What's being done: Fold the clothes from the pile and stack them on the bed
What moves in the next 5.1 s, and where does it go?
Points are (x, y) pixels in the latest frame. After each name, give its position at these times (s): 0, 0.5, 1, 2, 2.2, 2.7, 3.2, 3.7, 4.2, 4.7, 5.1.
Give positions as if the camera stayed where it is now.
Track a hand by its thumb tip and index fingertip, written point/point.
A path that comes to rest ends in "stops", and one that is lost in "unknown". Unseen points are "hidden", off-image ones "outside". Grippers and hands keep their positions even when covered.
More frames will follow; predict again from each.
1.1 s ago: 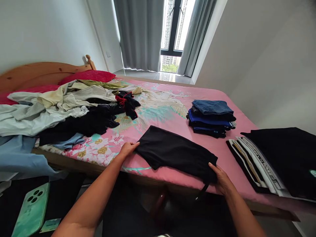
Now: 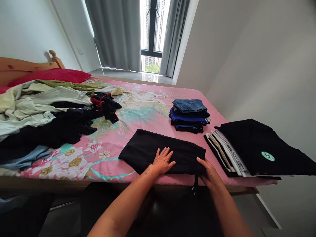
black drawstring shorts: (162, 151) (141, 154) (140, 153) (152, 156) (151, 161) (145, 173) (147, 177) (147, 179) (175, 182) (196, 131) (193, 91)
left hand: (176, 163)/(174, 152) (148, 181)/(149, 175) (133, 179)/(137, 177) (149, 159)/(152, 153) unknown
right hand: (197, 158)/(196, 153) (152, 141)/(159, 136) (167, 156)/(171, 154) (150, 162)/(151, 153) (136, 156)/(139, 146) (170, 158)/(170, 156) (165, 180)/(154, 179) (166, 178)/(157, 175) (189, 169)/(182, 166) (211, 130)/(209, 127) (203, 93)/(199, 90)

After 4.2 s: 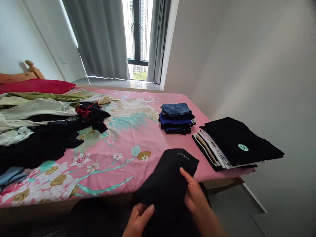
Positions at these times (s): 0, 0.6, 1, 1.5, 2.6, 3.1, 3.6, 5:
black drawstring shorts: (167, 184) (182, 132) (177, 97) (175, 107) hidden hidden hidden hidden
left hand: (152, 204)/(155, 201) (134, 160)/(133, 153) (132, 160)/(132, 154) (132, 160)/(132, 153) (122, 172)/(122, 166) outside unknown
right hand: (178, 169)/(172, 167) (194, 130)/(192, 128) (185, 98)/(182, 96) (182, 109)/(181, 107) (127, 155)/(129, 152) stops

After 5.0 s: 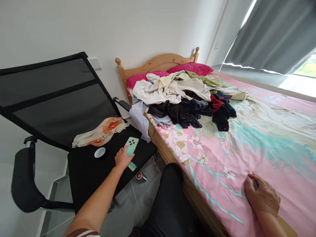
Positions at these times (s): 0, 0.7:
left hand: (133, 153)/(127, 145) (151, 145)/(150, 139)

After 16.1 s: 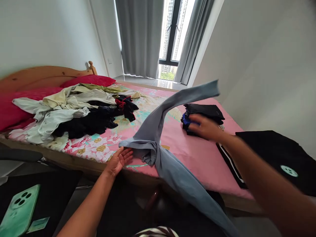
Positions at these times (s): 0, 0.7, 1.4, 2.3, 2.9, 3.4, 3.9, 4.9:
light blue pants: (156, 146) (155, 146) (152, 146) (155, 165) (162, 169) (164, 173) (167, 172) hidden
left hand: (123, 147)/(127, 145) (125, 149)/(125, 143) (122, 145)/(122, 143) (125, 169)/(125, 161) (145, 183)/(145, 173) (136, 190)/(139, 175) (132, 181)/(136, 173) unknown
right hand: (184, 139)/(184, 128) (184, 141)/(183, 141) (155, 162)/(158, 164) (188, 201)/(181, 190) (187, 204)/(179, 186) (203, 211)/(195, 194) (215, 206)/(204, 189) unknown

